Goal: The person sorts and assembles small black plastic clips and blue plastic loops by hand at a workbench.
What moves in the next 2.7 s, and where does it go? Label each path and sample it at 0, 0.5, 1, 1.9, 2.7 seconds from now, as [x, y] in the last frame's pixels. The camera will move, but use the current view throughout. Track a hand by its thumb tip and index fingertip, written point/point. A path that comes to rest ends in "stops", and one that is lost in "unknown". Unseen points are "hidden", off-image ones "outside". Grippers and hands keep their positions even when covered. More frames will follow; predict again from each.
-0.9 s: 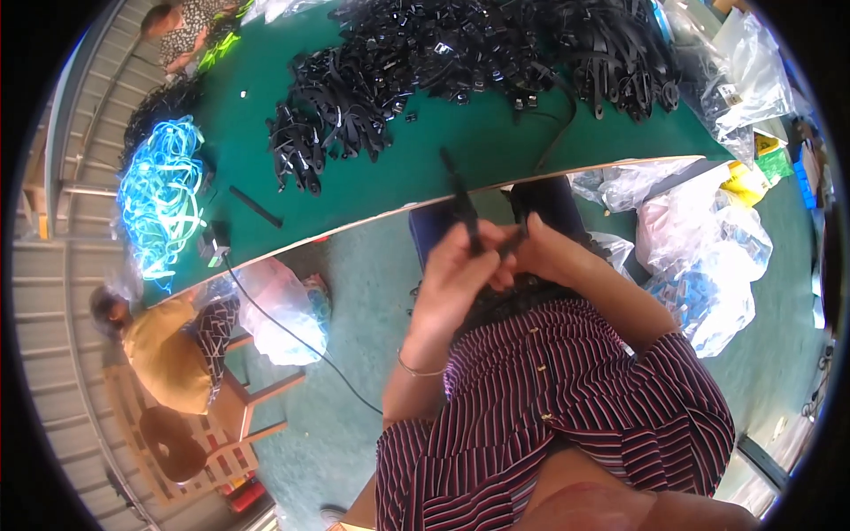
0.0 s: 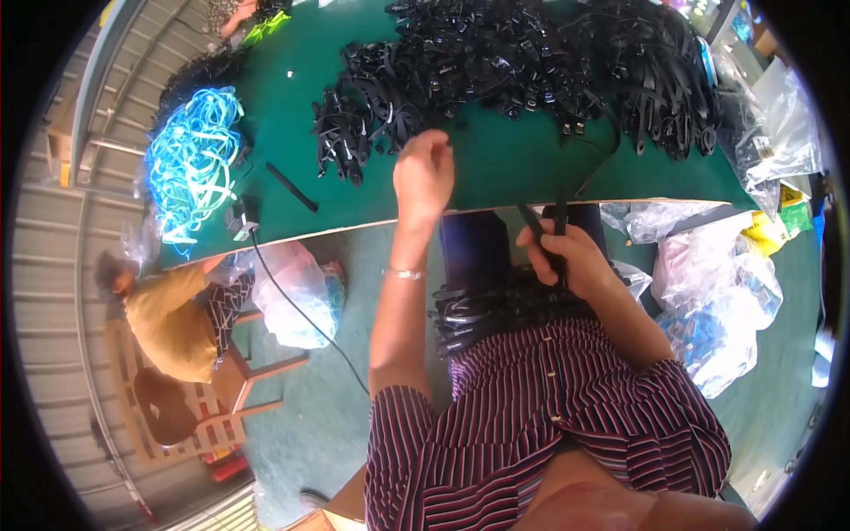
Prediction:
black strap with clip: [559, 239] [570, 224] [616, 174] stops
left hand: [444, 152]/[443, 143] [466, 129]/[457, 124] [357, 169]/[351, 165] [378, 157]/[369, 150] [303, 143]/[289, 141]
right hand: [544, 229]/[524, 236] [556, 229]/[543, 236] [613, 165]/[601, 166] [605, 172]/[596, 169] [604, 176]/[595, 172]

